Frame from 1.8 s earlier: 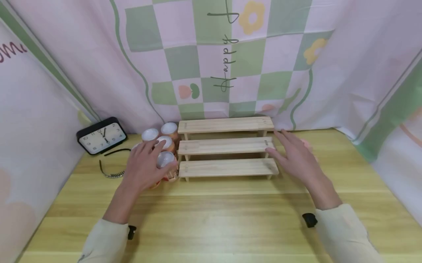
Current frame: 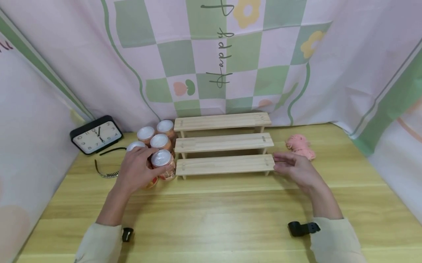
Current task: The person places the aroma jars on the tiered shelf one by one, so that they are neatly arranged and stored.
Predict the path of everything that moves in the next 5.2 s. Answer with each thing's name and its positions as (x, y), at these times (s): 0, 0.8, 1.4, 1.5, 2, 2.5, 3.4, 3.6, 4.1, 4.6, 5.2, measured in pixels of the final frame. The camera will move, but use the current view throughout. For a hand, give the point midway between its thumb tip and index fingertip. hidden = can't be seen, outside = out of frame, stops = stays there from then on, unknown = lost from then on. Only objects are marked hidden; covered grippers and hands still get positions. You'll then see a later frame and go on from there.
orange aroma jar with white lid: (164, 163) (164, 160) (164, 152) (164, 151) (171, 145) (182, 141) (198, 136) (202, 133) (218, 129) (231, 122) (242, 114)
left hand: (174, 160) (172, 153) (173, 142) (173, 140) (178, 134) (189, 130) (207, 125) (212, 122) (228, 118) (242, 111) (253, 102)

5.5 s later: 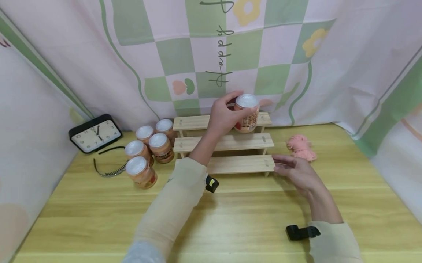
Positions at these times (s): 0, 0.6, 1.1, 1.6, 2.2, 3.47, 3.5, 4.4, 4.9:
left hand: (258, 100) (262, 96) (261, 92) (260, 92) (251, 96) (205, 114) (204, 115) (176, 127) (156, 130)

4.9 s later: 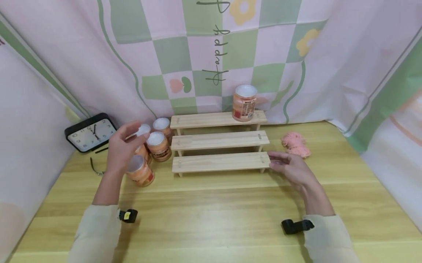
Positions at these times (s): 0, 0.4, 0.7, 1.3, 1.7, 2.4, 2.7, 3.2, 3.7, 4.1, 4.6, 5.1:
orange aroma jar with white lid: (141, 152) (141, 152) (141, 152) (136, 149) (135, 150) (133, 146) (129, 143) (134, 137) (147, 131) (158, 124) (170, 118) (177, 114)
left hand: (153, 128) (143, 132) (143, 137) (148, 140) (147, 141) (144, 138) (140, 132) (143, 125) (156, 117) (167, 110) (181, 104) (189, 98)

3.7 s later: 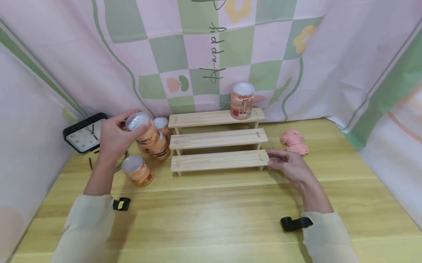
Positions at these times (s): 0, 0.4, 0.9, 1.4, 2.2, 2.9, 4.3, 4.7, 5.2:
orange aroma jar with white lid: (143, 130) (154, 123) (167, 117) (175, 113) (184, 108) (188, 105) stops
left hand: (154, 116) (165, 109) (179, 103) (187, 97) (197, 93) (201, 90) (179, 101) (172, 112) (166, 127)

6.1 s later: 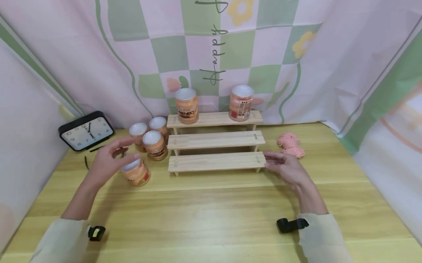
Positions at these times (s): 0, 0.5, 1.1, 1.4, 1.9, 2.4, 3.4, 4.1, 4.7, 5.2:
orange aroma jar with white lid: (136, 171) (135, 170) (135, 170) (137, 169) (139, 166) (141, 159) (159, 147) (185, 139) (204, 137) (217, 134)
left hand: (147, 146) (144, 160) (143, 162) (145, 162) (147, 157) (149, 150) (169, 136) (195, 130) (215, 126) (229, 122)

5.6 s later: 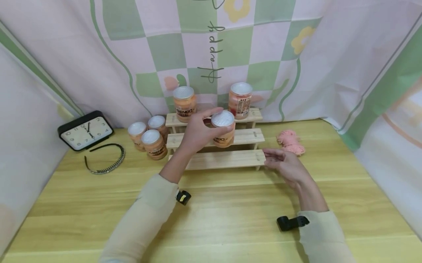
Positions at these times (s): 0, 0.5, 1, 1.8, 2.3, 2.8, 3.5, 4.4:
orange aroma jar with white lid: (224, 129) (232, 124) (240, 124) stops
left hand: (236, 118) (245, 113) (252, 115) (256, 116) (250, 116) (233, 119) (208, 126) (179, 129)

